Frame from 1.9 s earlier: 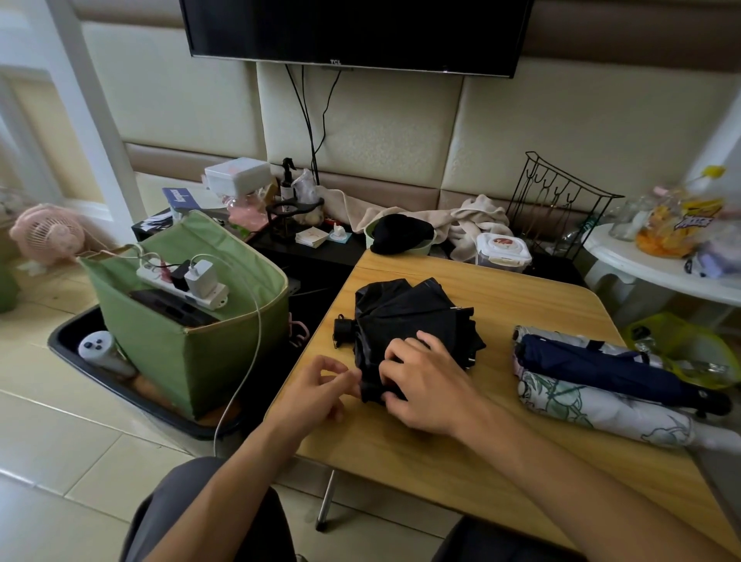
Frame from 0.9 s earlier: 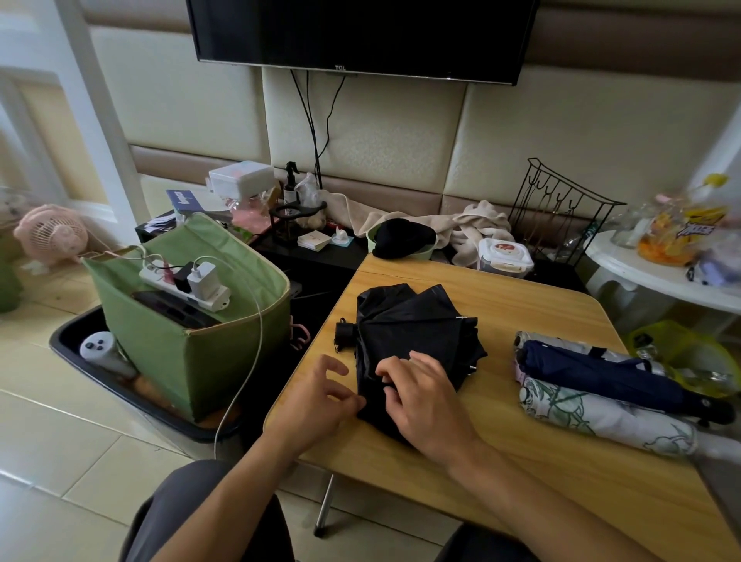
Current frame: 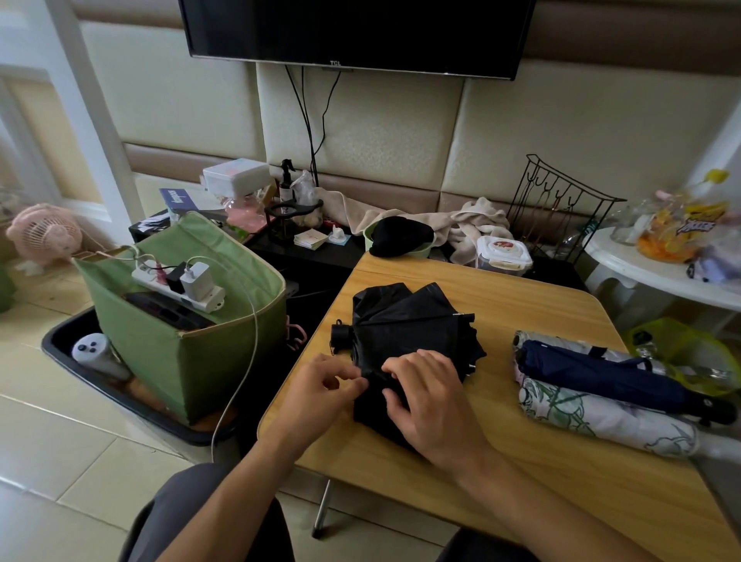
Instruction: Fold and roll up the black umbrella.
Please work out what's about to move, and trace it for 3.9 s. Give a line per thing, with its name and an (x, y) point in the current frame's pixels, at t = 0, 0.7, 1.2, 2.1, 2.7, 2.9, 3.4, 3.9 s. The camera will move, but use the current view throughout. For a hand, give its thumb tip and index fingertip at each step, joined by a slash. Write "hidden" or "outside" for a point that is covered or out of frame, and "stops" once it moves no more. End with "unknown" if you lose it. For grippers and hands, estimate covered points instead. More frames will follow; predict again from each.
left hand: (362, 378)/(362, 376) (360, 378)/(357, 397) (361, 393)/(349, 383) (332, 354)/(339, 358) (363, 345)/(344, 317) (372, 354)/(379, 319) (368, 338)/(358, 323) (369, 351)/(392, 364)
right hand: (386, 389)/(387, 369) (430, 412)/(413, 399) (429, 434)/(401, 420) (396, 340)/(397, 325) (405, 318)/(401, 309) (386, 336)/(387, 325) (381, 342)/(384, 308) (386, 354)/(388, 314)

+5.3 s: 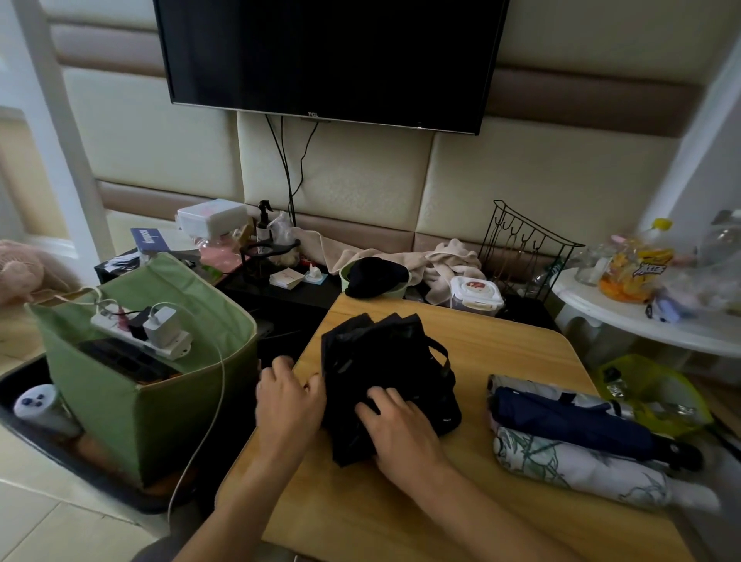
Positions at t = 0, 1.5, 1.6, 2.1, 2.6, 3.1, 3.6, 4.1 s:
black folding umbrella: (386, 380) (377, 384) (378, 384) (383, 387) (378, 392) stops
left hand: (315, 373)/(297, 363) (331, 440)/(361, 428) (332, 438)/(357, 427) (343, 393)/(335, 392) (334, 395)/(334, 389) (333, 391)/(342, 393) (333, 422)/(333, 457) (362, 491)/(351, 513)
right hand: (374, 424)/(355, 396) (394, 380)/(405, 355) (391, 378)/(414, 344) (395, 424)/(377, 379) (405, 438)/(414, 427) (339, 536)/(360, 545) (374, 403)/(370, 414) (354, 448)/(356, 441)

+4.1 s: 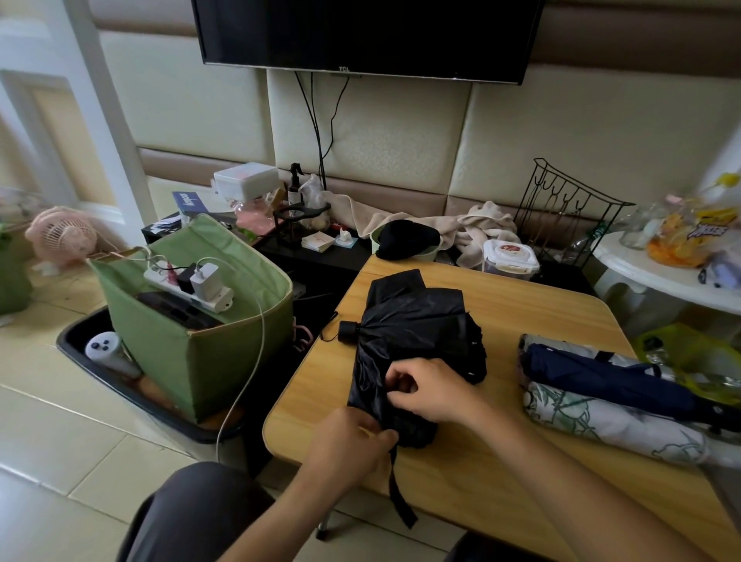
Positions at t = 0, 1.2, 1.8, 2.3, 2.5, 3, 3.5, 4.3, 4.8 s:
left hand: (395, 430)/(385, 448) (352, 389)/(346, 377) (348, 381)/(351, 346) (347, 363)/(355, 361) (344, 361)/(355, 356) (384, 378)/(392, 414) (397, 415)/(408, 428) (343, 368)/(331, 405) (346, 405)/(372, 400)
right hand: (387, 393)/(389, 388) (410, 404)/(405, 405) (411, 366)/(419, 383) (395, 424)/(413, 386) (411, 390)/(416, 388) (409, 380)/(414, 382) (408, 409)/(410, 407) (413, 450)/(402, 445) (394, 464)/(399, 457)

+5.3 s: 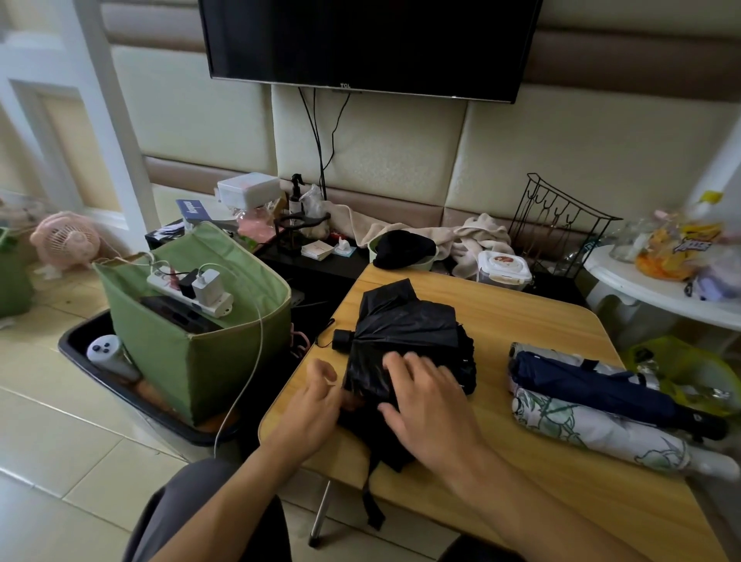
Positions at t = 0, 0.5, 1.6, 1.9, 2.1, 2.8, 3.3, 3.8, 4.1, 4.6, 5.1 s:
left hand: (339, 390)/(349, 394) (353, 375)/(353, 389) (349, 395)/(360, 391) (365, 422)/(376, 406) (366, 423)/(378, 404) (351, 373)/(360, 365) (357, 388)/(365, 374) (358, 377)/(358, 382) (343, 368)/(350, 378) (339, 377)/(342, 391) (336, 382)/(337, 402)
right hand: (373, 406)/(384, 364) (365, 422)/(369, 406) (365, 457)/(360, 431) (383, 389)/(383, 387) (418, 354)/(427, 317) (368, 398)/(382, 370) (374, 396)/(370, 372) (384, 404)/(377, 349) (375, 411)/(390, 375) (380, 418)/(386, 414) (375, 442)/(381, 423)

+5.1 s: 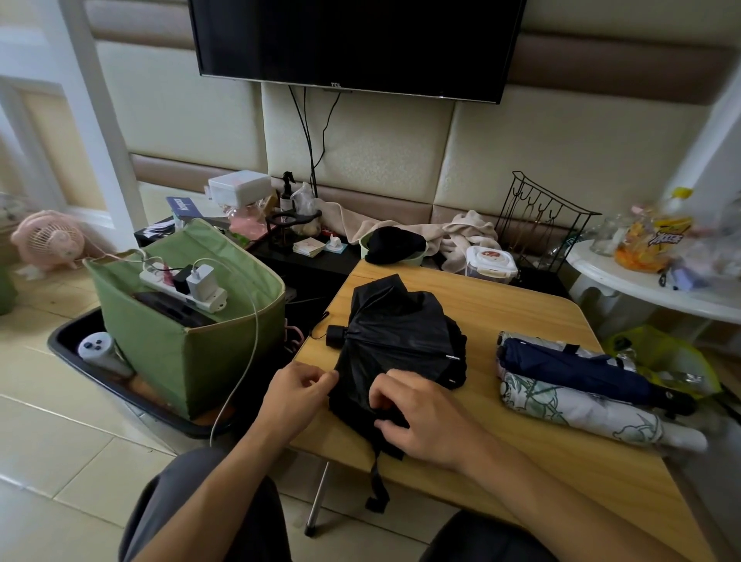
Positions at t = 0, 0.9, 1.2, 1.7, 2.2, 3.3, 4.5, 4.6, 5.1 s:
left hand: (333, 369)/(335, 387) (335, 370)/(336, 391) (333, 372)/(336, 390) (328, 370)/(332, 388) (328, 388)/(330, 388) (344, 351)/(365, 368) (349, 353)/(353, 359) (342, 360)/(345, 372) (338, 385)/(332, 397)
right hand: (372, 423)/(377, 405) (391, 374)/(423, 408) (371, 413)/(397, 422) (376, 407)/(396, 419) (404, 364)/(411, 385) (426, 322)/(446, 315) (392, 375)/(392, 377) (399, 383)/(403, 376) (395, 390)/(416, 399)

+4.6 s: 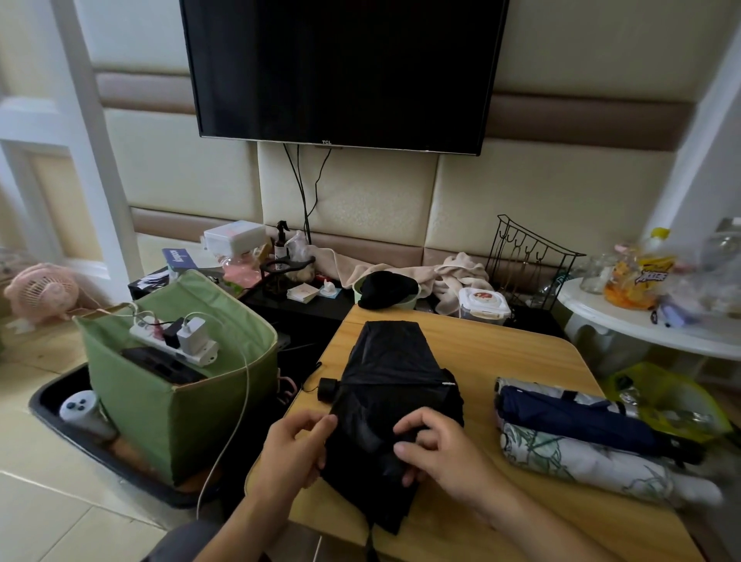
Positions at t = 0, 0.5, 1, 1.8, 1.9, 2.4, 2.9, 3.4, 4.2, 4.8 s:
black folding umbrella: (391, 403) (390, 408) (390, 411) (391, 411) (388, 410) (388, 414) (387, 423) (388, 425) (391, 418) (387, 417)
left hand: (333, 418)/(337, 431) (330, 445)/(324, 458) (355, 436)/(371, 397) (376, 474)/(377, 413) (376, 473)/(377, 413) (360, 418)/(359, 422) (340, 440)/(337, 452) (336, 441)/(333, 465) (333, 479)/(355, 464) (354, 410)/(367, 422)
right hand: (394, 442)/(397, 434) (389, 450)/(411, 458) (366, 484)/(380, 426) (403, 334)/(410, 349) (398, 344)/(398, 351) (383, 465)/(399, 495) (394, 466)/(415, 503) (389, 493)/(412, 515) (381, 441)/(394, 431) (403, 394)/(400, 382)

